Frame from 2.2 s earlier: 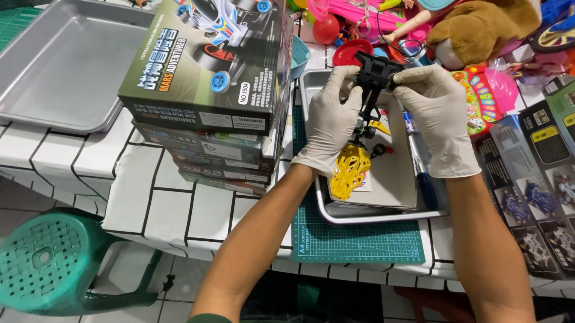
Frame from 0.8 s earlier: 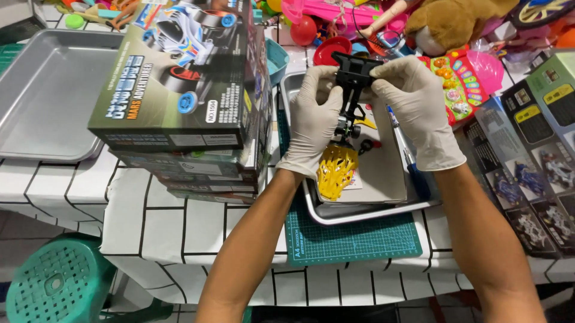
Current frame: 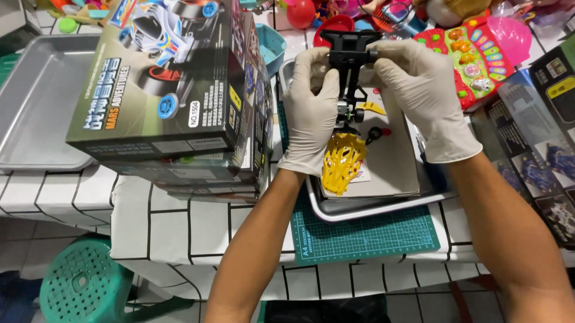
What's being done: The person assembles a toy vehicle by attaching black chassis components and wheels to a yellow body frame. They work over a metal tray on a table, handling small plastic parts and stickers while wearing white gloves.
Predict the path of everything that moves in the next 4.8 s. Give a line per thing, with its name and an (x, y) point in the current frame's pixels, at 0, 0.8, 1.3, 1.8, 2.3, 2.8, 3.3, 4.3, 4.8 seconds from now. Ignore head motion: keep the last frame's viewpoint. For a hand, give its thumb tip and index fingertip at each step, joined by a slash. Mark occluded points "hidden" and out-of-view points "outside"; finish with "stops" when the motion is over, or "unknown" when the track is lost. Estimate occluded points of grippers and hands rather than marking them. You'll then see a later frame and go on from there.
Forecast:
black toy car chassis: (349, 83) (332, 70) (325, 65) (322, 65) (350, 74) (351, 72) (337, 49) (350, 48) (357, 51)
left hand: (332, 71)/(328, 52) (315, 65)/(304, 48) (306, 64)/(288, 42) (307, 65)/(289, 48) (322, 68)/(302, 40) (330, 81)/(324, 63) (335, 72)/(323, 47) (339, 69)/(328, 40) (340, 71)/(332, 41)
right hand: (377, 62)/(371, 47) (369, 73)/(363, 63) (308, 104)/(311, 85) (373, 96)/(361, 95) (399, 59)/(394, 57) (419, 40)/(415, 29) (361, 103)/(357, 78) (357, 102)/(359, 77) (359, 104)/(364, 84)

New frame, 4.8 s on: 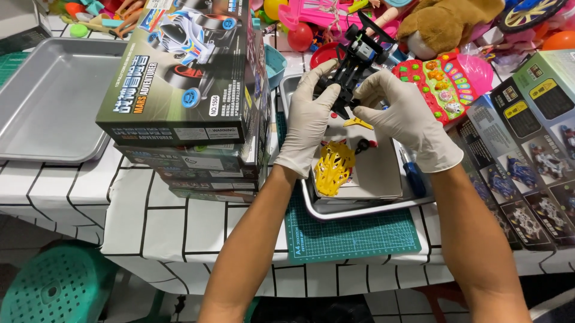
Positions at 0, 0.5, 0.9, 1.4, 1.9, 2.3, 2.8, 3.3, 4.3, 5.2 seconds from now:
black toy car chassis: (354, 68) (352, 69) (352, 64) (345, 62) (347, 62) (345, 62) (345, 62) (349, 62) (366, 61) (368, 59)
left hand: (339, 84)/(333, 59) (338, 86)/(337, 63) (336, 86)/(334, 62) (332, 83)/(328, 62) (334, 83)/(330, 62) (332, 83)/(326, 62) (331, 84)/(326, 63) (335, 84)/(330, 60) (356, 89)/(355, 78) (354, 91)/(354, 72)
right hand: (354, 114)/(359, 97) (356, 111)/(359, 98) (355, 107)/(363, 96) (359, 101)/(361, 86) (361, 100)/(362, 86) (363, 99)/(361, 82) (361, 98)/(362, 86) (360, 98)/(361, 84) (371, 92)/(368, 84) (367, 89)/(363, 79)

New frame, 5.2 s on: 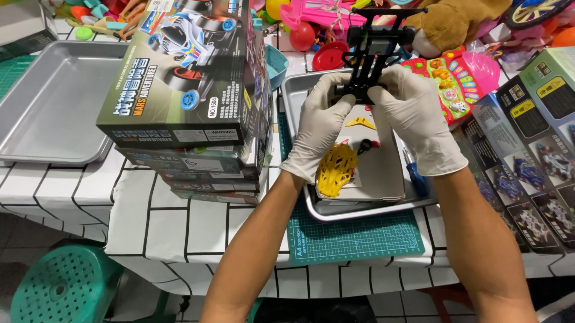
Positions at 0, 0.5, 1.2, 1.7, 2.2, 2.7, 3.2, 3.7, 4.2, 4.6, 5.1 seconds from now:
black toy car chassis: (371, 58) (364, 58) (342, 72) (346, 65) (352, 53) (348, 54) (330, 54) (322, 56) (345, 61) (340, 63) (342, 87)
small black wheel: (366, 144) (366, 144) (366, 144) (366, 144) (366, 144) (366, 144) (366, 144) (373, 119) (368, 90) stops
left hand: (357, 91)/(356, 72) (353, 88)/(352, 76) (335, 96)/(337, 95) (342, 94)/(345, 82) (354, 93)/(346, 71) (349, 91)/(339, 72) (336, 83)/(326, 68) (325, 85)/(320, 75) (342, 93)/(338, 78) (338, 90)/(330, 76) (337, 91)/(339, 74)
right hand: (370, 90)/(366, 79) (363, 88)/(363, 71) (354, 106)/(352, 87) (366, 98)/(363, 82) (360, 91)/(360, 74) (362, 89)/(362, 67) (358, 98)/(360, 74) (370, 128)/(367, 118) (371, 95)/(366, 80) (364, 95)/(359, 74) (365, 90)/(362, 79)

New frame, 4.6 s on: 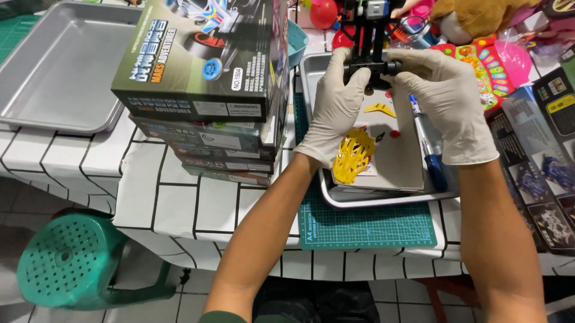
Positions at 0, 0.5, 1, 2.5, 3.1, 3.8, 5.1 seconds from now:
black toy car chassis: (371, 38) (369, 66) (372, 68) (382, 42) (343, 21) (364, 32) (373, 93)
left hand: (365, 68)/(356, 53) (363, 69)/(367, 51) (362, 72)/(366, 55) (376, 69)/(377, 56) (359, 57)/(350, 37) (376, 67)/(368, 51) (384, 65)/(378, 61)
right hand: (393, 76)/(390, 52) (393, 71)/(392, 58) (400, 73)/(393, 58) (398, 76)/(400, 57) (347, 85)/(344, 76) (412, 57)/(417, 50) (421, 51)/(427, 43)

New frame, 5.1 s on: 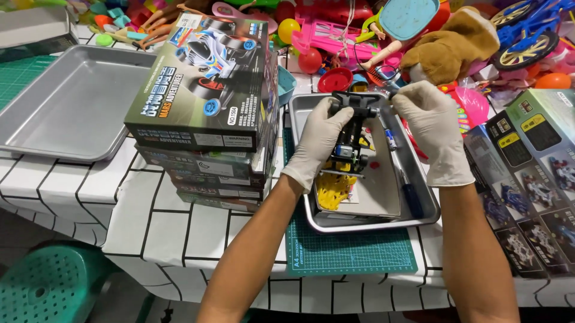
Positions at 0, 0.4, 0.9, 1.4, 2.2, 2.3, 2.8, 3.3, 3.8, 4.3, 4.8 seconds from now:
black toy car chassis: (351, 132) (349, 128) (344, 131) (348, 134) (353, 135) (354, 133) (367, 120) (324, 94) (331, 96) (327, 94) (340, 98)
yellow toy car body shell: (333, 189) (333, 189) (333, 189) (333, 189) (333, 189) (333, 189) (333, 189) (333, 189) (340, 186) (426, 117) (384, 93)
left hand: (359, 109)/(354, 106) (349, 101)/(346, 98) (339, 106)/(336, 96) (353, 106)/(346, 101) (355, 108)/(355, 104) (354, 107)/(352, 100) (362, 114)/(355, 100) (326, 99)/(321, 109) (331, 95)/(328, 85) (325, 99)/(335, 91) (344, 106)/(329, 82)
right hand: (389, 99)/(394, 92) (373, 114)/(377, 89) (361, 117)/(360, 97) (363, 121)/(370, 106) (367, 122)/(373, 110) (373, 119)/(373, 106) (392, 104)/(390, 95) (378, 148)/(372, 136) (349, 202)/(338, 170) (420, 139)/(439, 88) (367, 112)/(394, 69)

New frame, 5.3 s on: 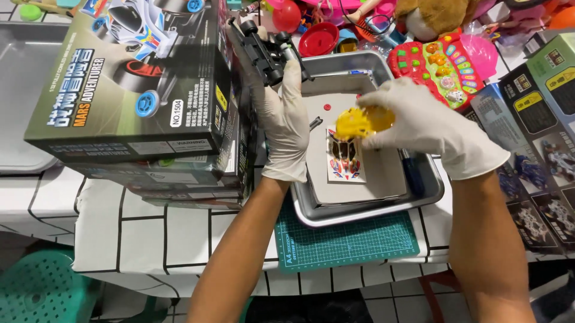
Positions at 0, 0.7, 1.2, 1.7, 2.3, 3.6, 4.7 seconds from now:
black toy car chassis: (268, 54) (282, 54) (338, 105) (342, 107) (353, 95) stops
yellow toy car body shell: (364, 122) (348, 158) stops
small black plastic clip: (315, 123) (343, 98) hidden hidden hidden hidden hidden
left hand: (290, 59)/(232, 35) (301, 66)/(252, 46) (331, 72)/(336, 77) (350, 76)/(342, 64) (352, 87)/(358, 65) (343, 84)/(344, 64) (350, 74)/(345, 60)
right hand: (363, 147)/(357, 103) (345, 103)/(341, 96) (351, 108)/(352, 105) (347, 100)/(352, 103) (360, 81)/(362, 77) (361, 86)/(362, 68) (358, 76)/(372, 58)

